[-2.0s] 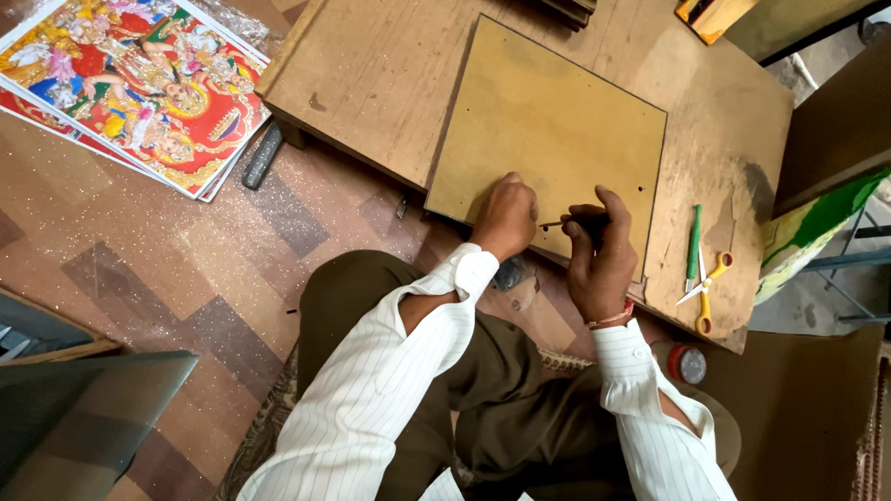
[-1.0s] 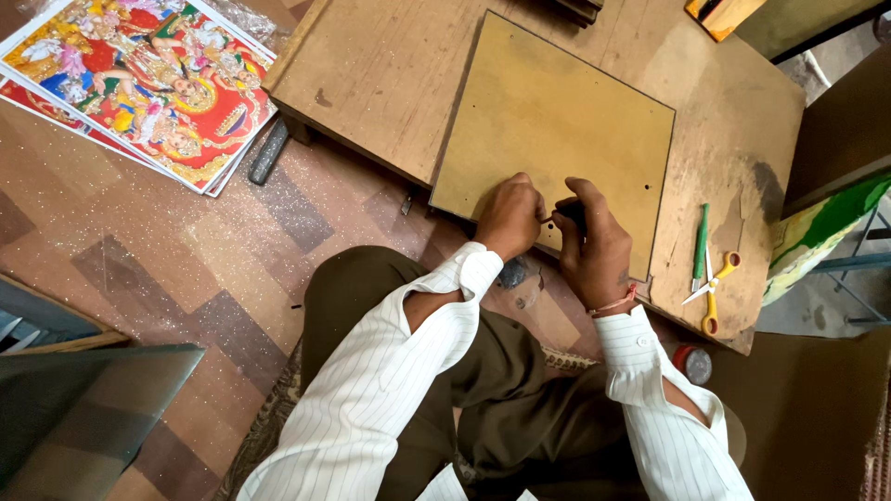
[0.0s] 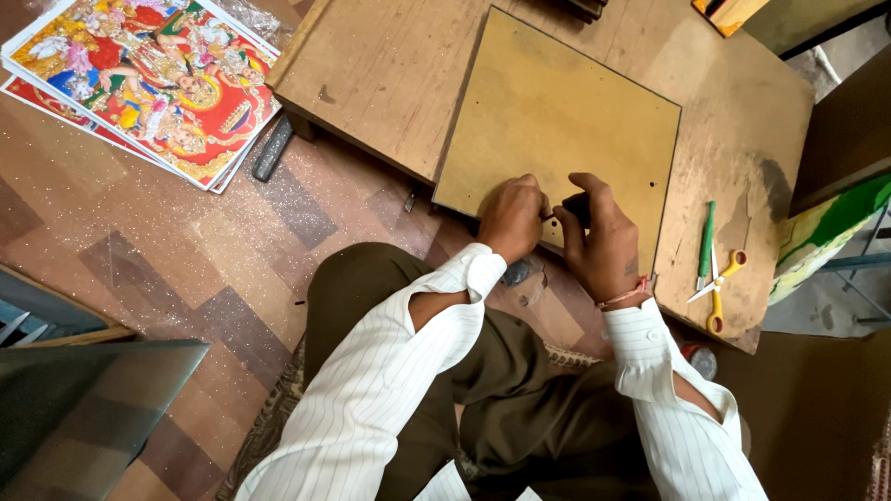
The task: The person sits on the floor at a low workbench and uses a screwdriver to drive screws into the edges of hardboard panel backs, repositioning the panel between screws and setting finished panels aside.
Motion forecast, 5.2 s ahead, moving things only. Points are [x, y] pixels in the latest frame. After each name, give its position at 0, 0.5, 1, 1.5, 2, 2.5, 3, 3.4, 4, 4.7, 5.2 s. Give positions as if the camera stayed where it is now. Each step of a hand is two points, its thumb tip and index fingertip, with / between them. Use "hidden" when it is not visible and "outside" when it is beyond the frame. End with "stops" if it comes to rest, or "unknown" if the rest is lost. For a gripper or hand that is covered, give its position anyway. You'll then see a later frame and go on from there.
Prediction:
left hand: [534, 212]/[542, 216] [532, 214]/[538, 219] [548, 210]/[553, 208] [559, 212]/[561, 207] [562, 216]/[561, 207] [559, 218]/[560, 207] stops
right hand: [564, 208]/[578, 176] [562, 203]/[569, 167] [554, 195]/[582, 186] [566, 189]/[583, 180] [575, 191]/[586, 185] [573, 192]/[581, 184] [582, 187]/[583, 181] [575, 190]/[586, 177] [579, 187]/[589, 185] [577, 190]/[586, 182] [578, 194]/[583, 185]

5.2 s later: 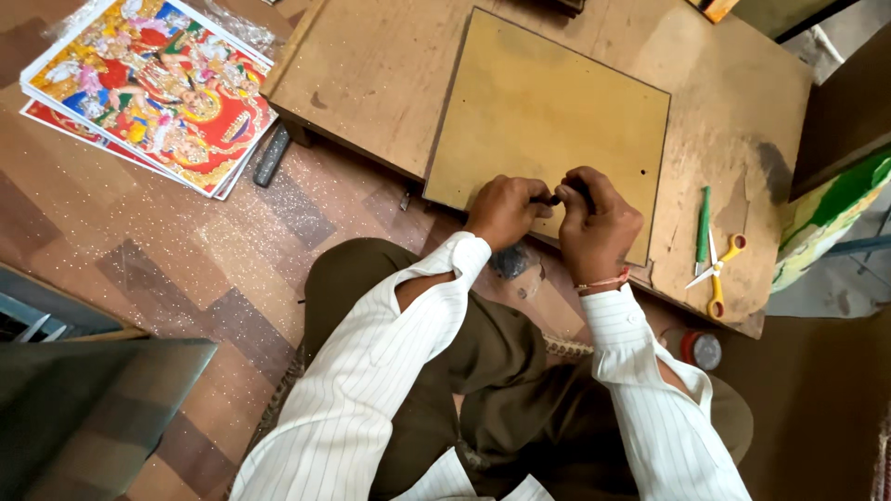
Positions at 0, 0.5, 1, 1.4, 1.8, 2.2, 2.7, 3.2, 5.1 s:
tan hardboard panel with dark edges: [547, 136] [547, 136] [547, 136] [545, 141] [539, 135] [524, 125] [517, 121] stops
black-handled screwdriver: [568, 195] [567, 194] [590, 198] [649, 271] [630, 269] [607, 270] [545, 269] [482, 268] [545, 279]
left hand: [550, 207]/[550, 196] [549, 203]/[553, 193] [534, 197]/[545, 184] [514, 211]/[508, 231] [491, 193]/[481, 212] [475, 176]/[462, 198] [459, 178]/[461, 181] [456, 164]/[448, 180] [526, 268]/[526, 260]
right hand: [569, 185]/[574, 175] [564, 183]/[574, 179] [610, 175]/[615, 168] [643, 237]/[640, 239] [601, 250]/[610, 251] [574, 253]/[586, 255] [475, 271]/[472, 267] [474, 264]/[473, 252] [521, 263]/[524, 250]

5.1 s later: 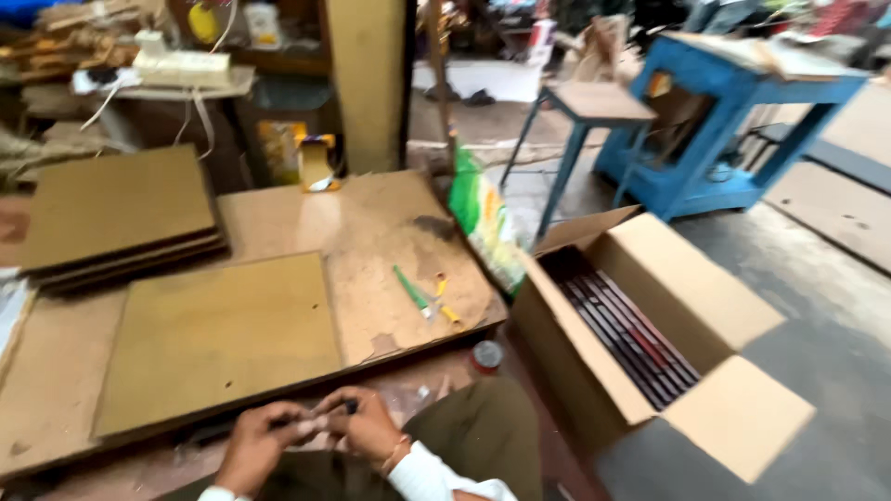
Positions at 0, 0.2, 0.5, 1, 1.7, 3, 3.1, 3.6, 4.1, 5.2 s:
black-handled screwdriver: [348, 408] [365, 392] [386, 372] [385, 383] [385, 388] [404, 336] [379, 340] [340, 364] hidden [365, 344]
left hand: [322, 414]/[323, 407] [304, 374]/[304, 372] [315, 371]/[315, 360] [330, 387]/[331, 379] [329, 391]/[330, 383] [335, 371]/[334, 361] [337, 371]/[334, 362] [333, 379]/[327, 375] [334, 377]/[329, 374] [341, 369]/[338, 366]
right hand: [315, 414]/[314, 402] [366, 368]/[362, 369] [357, 370]/[360, 376] [355, 386]/[361, 386] [357, 389]/[361, 390] [394, 338]/[400, 309] [375, 333]/[372, 313] [341, 367]/[332, 338] [343, 364]/[327, 331] [367, 352]/[366, 316]

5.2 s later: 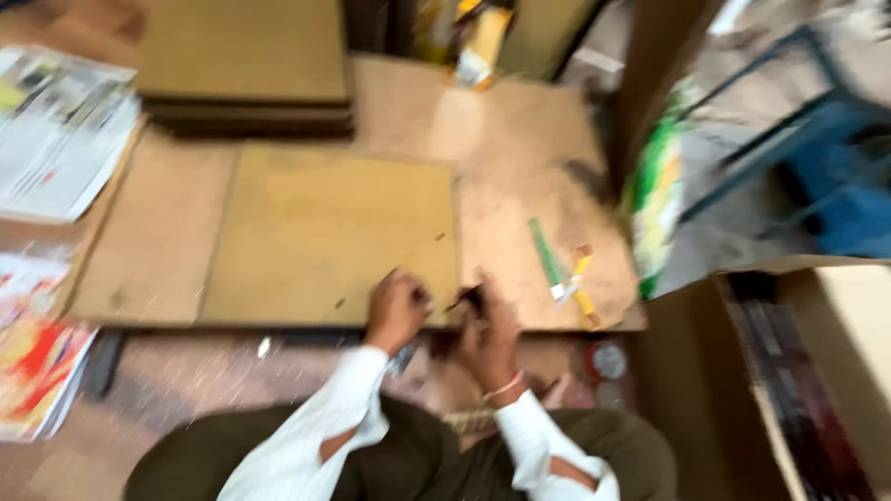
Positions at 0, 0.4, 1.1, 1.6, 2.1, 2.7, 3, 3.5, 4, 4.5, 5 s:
black-handled screwdriver: [471, 298] [467, 300] [465, 298] [460, 298] [449, 294] [432, 288] [427, 302] [427, 294] [416, 295] [441, 288] [460, 291]
left hand: [426, 302]/[424, 298] [422, 303]/[432, 302] [431, 307]/[432, 305] [431, 305]/[424, 300] [399, 311]/[403, 305] [403, 310]/[406, 299] [404, 311]/[411, 305] [406, 313]/[405, 304] [399, 308]/[401, 307] [427, 306]/[430, 292] [414, 310]/[433, 301]
right hand: [468, 305]/[483, 270] [466, 304]/[486, 270] [462, 301]/[478, 268] [448, 302]/[463, 278] [417, 303]/[427, 271] [429, 298]/[436, 275] [409, 297]/[432, 297] [423, 300]/[429, 273] [413, 299]/[418, 280] [449, 298]/[447, 270] [469, 291]/[467, 258]

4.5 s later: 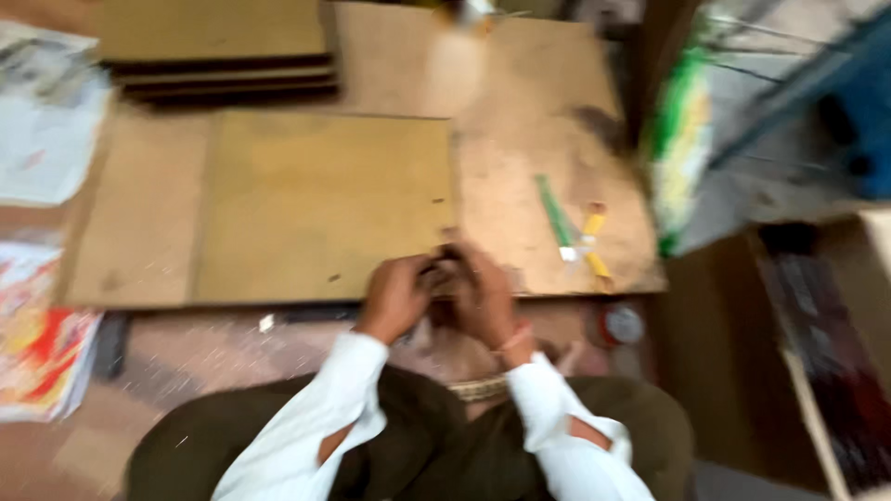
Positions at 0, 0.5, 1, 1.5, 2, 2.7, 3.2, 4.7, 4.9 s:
black-handled screwdriver: [443, 256] [462, 259] [446, 261] [435, 259] stops
left hand: [432, 275]/[435, 260] [419, 279]/[438, 269] [421, 278]/[429, 274] stops
right hand: [452, 266]/[448, 237] [472, 259]/[467, 224] [462, 270]/[448, 242] [432, 264]/[433, 243] [426, 263]/[432, 245] [433, 267]/[435, 237] stops

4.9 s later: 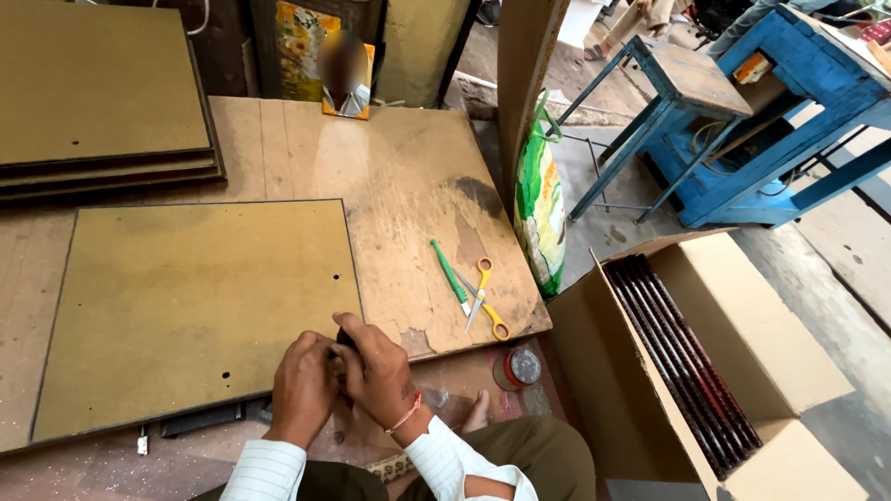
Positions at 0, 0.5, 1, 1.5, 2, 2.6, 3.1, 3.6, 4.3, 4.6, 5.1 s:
black-handled screwdriver: [344, 340] [344, 342] [352, 338] [352, 340] [349, 336] [355, 328] [406, 302] [383, 329] [374, 335] [368, 337] [365, 333]
left hand: [329, 360]/[335, 348] [329, 359]/[331, 350] [326, 361]/[332, 348] [329, 360]/[333, 348] [329, 360]/[331, 349] [330, 358]/[337, 344] [337, 352]/[342, 346] [348, 356]/[345, 354] [350, 352]/[354, 352] stops
right hand: [344, 345]/[341, 313] [342, 343]/[342, 304] [343, 340]/[346, 314] [342, 343]/[348, 317] [339, 340]/[342, 310] [340, 330]/[350, 312] [404, 304]/[419, 269] [378, 330]/[390, 292] [366, 335]/[375, 305] [361, 336]/[360, 312] [364, 336]/[360, 308]

